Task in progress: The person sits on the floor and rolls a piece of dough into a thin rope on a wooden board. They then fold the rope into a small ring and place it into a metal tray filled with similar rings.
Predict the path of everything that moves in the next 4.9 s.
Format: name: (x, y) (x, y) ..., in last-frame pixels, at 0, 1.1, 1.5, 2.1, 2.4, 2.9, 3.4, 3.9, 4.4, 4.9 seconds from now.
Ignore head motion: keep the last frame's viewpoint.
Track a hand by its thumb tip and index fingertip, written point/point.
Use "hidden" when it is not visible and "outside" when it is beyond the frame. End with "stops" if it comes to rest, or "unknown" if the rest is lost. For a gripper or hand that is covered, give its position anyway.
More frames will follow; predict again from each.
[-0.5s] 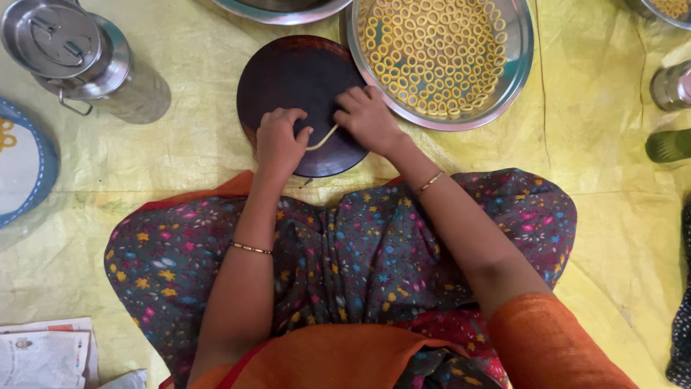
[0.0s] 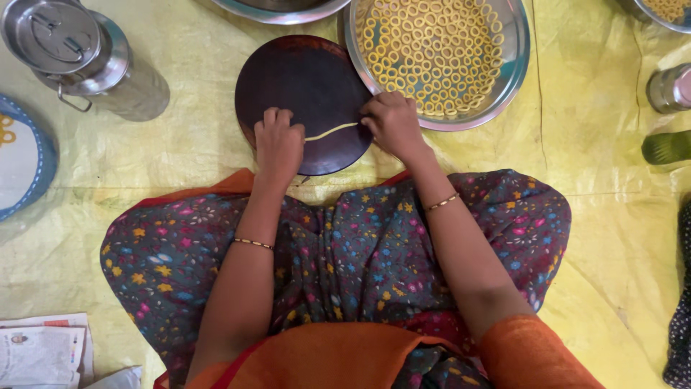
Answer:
thin yellow dough rope: (327, 133) (325, 116) (325, 119) (329, 131) (326, 127) (318, 120) (328, 135) (323, 120) (331, 139) (322, 136)
left hand: (299, 136)/(300, 134) (356, 114)/(342, 77) (360, 119)/(347, 79) (304, 134)/(303, 127) (320, 138)/(302, 103) (368, 112)/(354, 72) (377, 156)/(370, 112) (374, 110)/(359, 67) (355, 161)/(322, 121) (327, 166)/(293, 130)
right hand: (365, 123)/(367, 116) (388, 126)/(401, 128) (394, 119)/(399, 123) (390, 119)/(395, 120) (390, 117)/(396, 121) (394, 108)/(401, 113) (393, 106)/(397, 108) (394, 106)/(398, 109) (392, 107)/(395, 110) (386, 110)/(391, 111)

